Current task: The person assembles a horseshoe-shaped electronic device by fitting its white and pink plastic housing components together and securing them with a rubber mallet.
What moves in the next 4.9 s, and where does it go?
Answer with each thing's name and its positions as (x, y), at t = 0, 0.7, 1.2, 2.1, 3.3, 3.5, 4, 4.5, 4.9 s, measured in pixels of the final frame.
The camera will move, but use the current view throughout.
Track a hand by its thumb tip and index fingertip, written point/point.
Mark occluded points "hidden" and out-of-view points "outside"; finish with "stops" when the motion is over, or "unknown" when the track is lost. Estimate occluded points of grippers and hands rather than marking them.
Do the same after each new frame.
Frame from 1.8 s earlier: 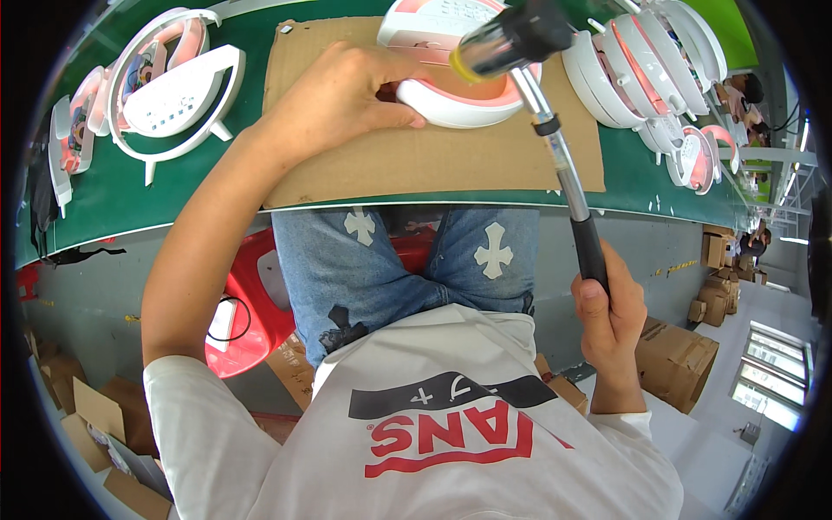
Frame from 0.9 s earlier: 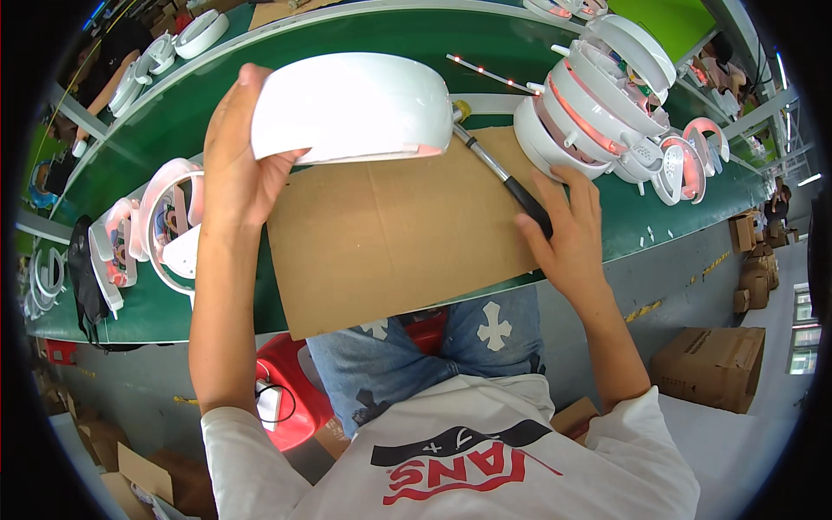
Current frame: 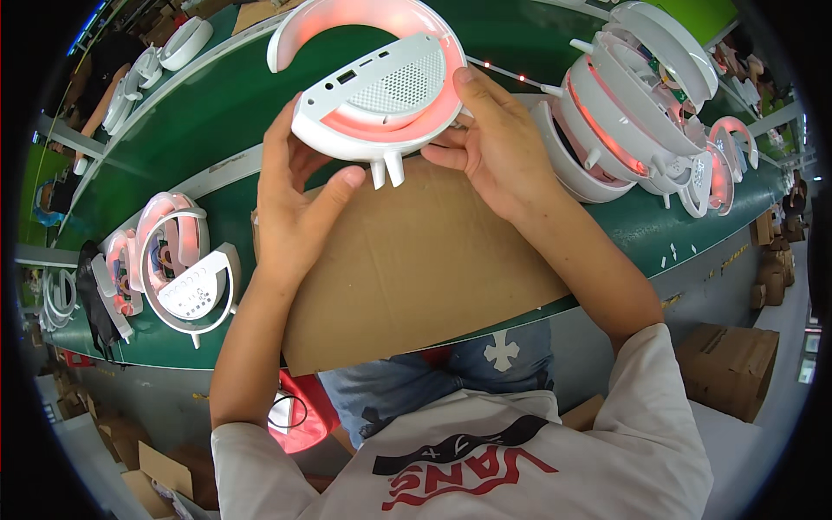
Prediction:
assembled white and pink horseshoe lamp: (380, 81) (361, 112) (355, 147) (362, 154) (328, 151) (334, 118) (277, 73) (145, 196) (145, 196)
pink horseshoe housing with electronics: (169, 234) (169, 234) (169, 234) (169, 234) (169, 234) (169, 234) (169, 234) (169, 234) (196, 215)
left hand: (365, 166)/(307, 96) (287, 164)/(309, 110) (312, 173)/(305, 129) (296, 176)/(307, 129) (316, 169)/(273, 122) (320, 167)/(279, 120) (366, 187)/(342, 142) (116, 224)/(114, 206) (160, 216)/(159, 196)
right hand: (469, 66)/(434, 70) (458, 85)/(420, 90) (405, 152)/(431, 78) (415, 134)/(439, 84) (426, 117)/(447, 67) (391, 80)/(418, 55) (304, 36)/(320, 39) (228, 201)/(213, 178) (261, 300)/(202, 274)

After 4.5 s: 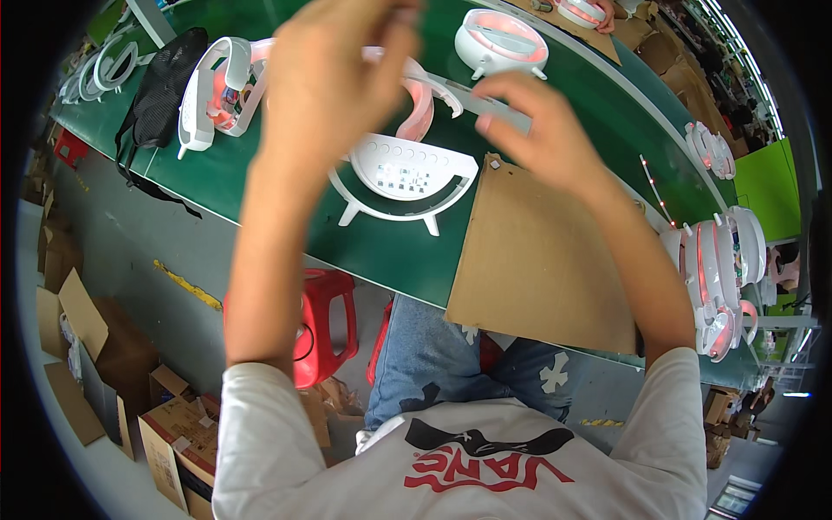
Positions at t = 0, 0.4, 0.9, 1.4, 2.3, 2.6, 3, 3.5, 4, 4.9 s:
white housing cover with display: (403, 162) (392, 172) (551, 211) (640, 228) (543, 153) (576, 99) (602, 159) (600, 158) (590, 195) (592, 192)
pink horseshoe housing with electronics: (406, 107) (361, 98) (459, 126) (561, 241) (561, 241) (561, 241) (558, 244) (558, 241) (563, 231) (571, 232)
left hand: (406, 23)/(418, 8) (337, 66)/(348, 49) (498, 126)/(514, 117) (599, 224)/(598, 194) (511, 43)/(518, 71) (535, 237)/(542, 211) (521, 234)/(530, 223) (514, 222)/(522, 209) (513, 233)/(527, 216) (530, 242)/(556, 229)
right hand: (488, 124)/(483, 94) (439, 227)/(420, 159) (563, 291)/(605, 206) (621, 268)/(658, 226) (610, 223)/(605, 138) (606, 152)/(596, 112) (622, 195)/(621, 154) (617, 197)/(614, 161) (609, 229)/(608, 184) (611, 228)/(602, 188)

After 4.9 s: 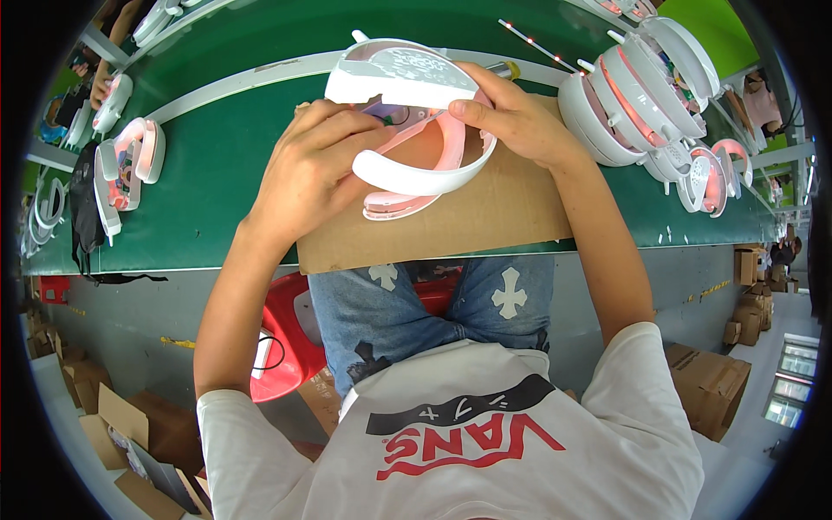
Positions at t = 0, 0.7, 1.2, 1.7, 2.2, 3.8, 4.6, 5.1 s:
white housing cover with display: (406, 81) (396, 88) (385, 75) (399, 81) (394, 79) (402, 99) (376, 104) (384, 99)
pink horseshoe housing with electronics: (410, 133) (386, 143) stops
left hand: (368, 164)/(384, 138) (346, 162)/(354, 127) (327, 150)/(321, 138) (342, 132)/(356, 113) (350, 146)/(357, 117) (326, 132)/(318, 111) (328, 140)/(303, 144) (336, 141)/(318, 141)
right hand: (453, 105)/(439, 71) (438, 113)/(424, 79) (437, 101)/(419, 59) (446, 105)/(430, 67) (445, 106)/(434, 67) (455, 118)/(433, 76) (431, 116)/(411, 73) (442, 110)/(418, 70)

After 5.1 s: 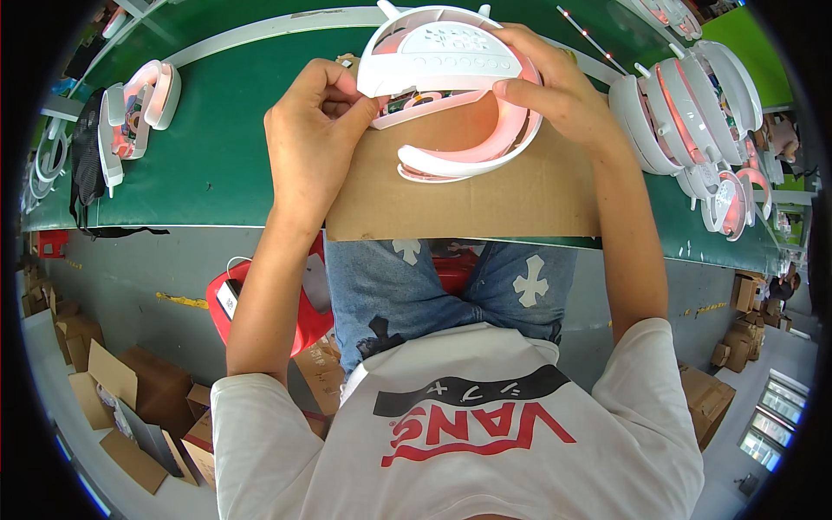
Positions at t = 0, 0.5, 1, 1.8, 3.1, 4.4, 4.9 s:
white housing cover with display: (439, 62) (441, 56) (433, 65) (436, 65) (440, 76) (484, 56) (476, 54)
pink horseshoe housing with electronics: (442, 104) (443, 100) (441, 104) (444, 102) (453, 106) (494, 85) (488, 88)
left hand: (381, 98)/(360, 96) (383, 117)/(380, 109) (327, 78)/(348, 82) (359, 63)/(353, 47) (395, 76)/(367, 64) (441, 6)/(457, 36) (429, 5)/(444, 30)
right hand: (502, 84)/(478, 39) (497, 82)/(480, 43) (493, 89)/(476, 41) (484, 24)/(467, 28) (481, 42)/(471, 32) (546, 51)/(520, 32) (540, 58)/(514, 28)

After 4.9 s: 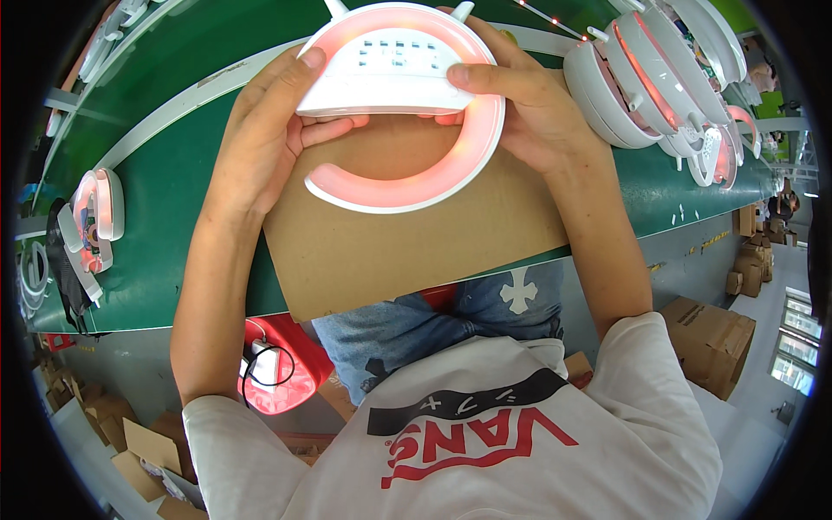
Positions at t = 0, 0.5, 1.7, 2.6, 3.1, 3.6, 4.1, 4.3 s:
white housing cover with display: (393, 75) (408, 17) (473, 10) (510, 140) (462, 214) (512, 312) (484, 326) (445, 345)
pink horseshoe housing with electronics: (416, 112) (408, 85) (414, 64) (442, 69) (420, 105) (484, 123) (466, 138) (425, 164)
left hand: (316, 41)/(352, 55) (361, 83)/(313, 22) (296, 68)/outside (292, 129)/outside (300, 107)/(261, 75) (374, 238)/outside (361, 199)/(271, 56) (271, 210)/(256, 119)
right hand: (468, 62)/(435, 26) (490, 54)/outside (522, 86)/outside (536, 64)/(502, 45) (510, 97)/(463, 31) (561, 119)/(530, 29) (542, 131)/(512, 36) (536, 131)/(540, 100)

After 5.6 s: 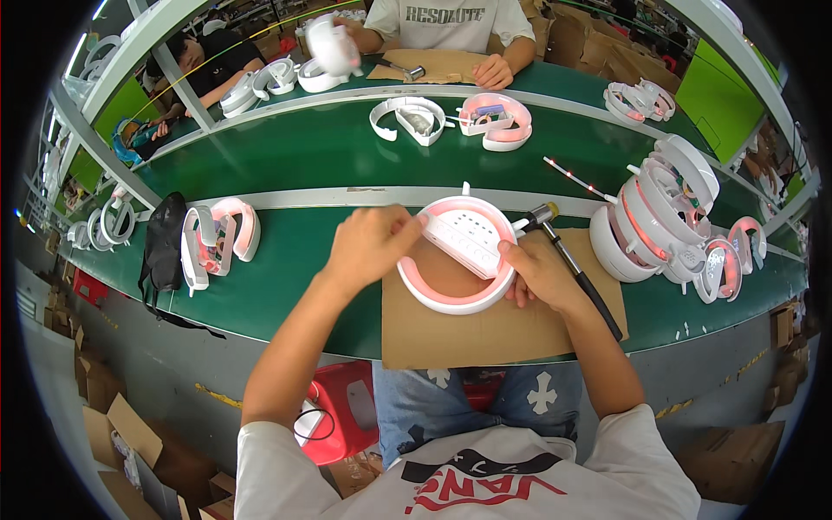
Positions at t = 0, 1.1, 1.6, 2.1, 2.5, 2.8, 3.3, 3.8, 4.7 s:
rubber mallet: (572, 264) (572, 264) (572, 264) (572, 264) (572, 264) (573, 261) (596, 269) (578, 282) (570, 308)
white housing cover with display: (464, 240) (452, 245) (451, 244) (457, 245) (461, 255) (467, 257) (459, 235) (462, 236) (471, 256)
pink horseshoe housing with electronics: (455, 266) (445, 269) (443, 268) (446, 267) (476, 263) (467, 276) (473, 209) (474, 249) (483, 234)
white housing cover with display: (412, 120) (420, 81) (381, 124) (300, 200) stops
pink horseshoe housing with electronics: (495, 120) (495, 120) (435, 133) (350, 213) (335, 214) stops
left hand: (426, 215)/(403, 233) (428, 98)/(411, 75) (398, 173)/(396, 144) (315, 249)/(304, 206) (489, 287)/(474, 234) (439, 297)/(479, 261) (456, 279)/(480, 237) (470, 275)/(479, 234) (442, 302)/(486, 258)
right hand: (503, 243)/(502, 271) (494, 251)/(504, 269) (492, 252)/(502, 275) (497, 248)/(510, 278) (494, 339)/(491, 336) (589, 308)/(604, 281) (619, 328)/(621, 311) (598, 368)/(606, 335) (611, 375)/(612, 347)

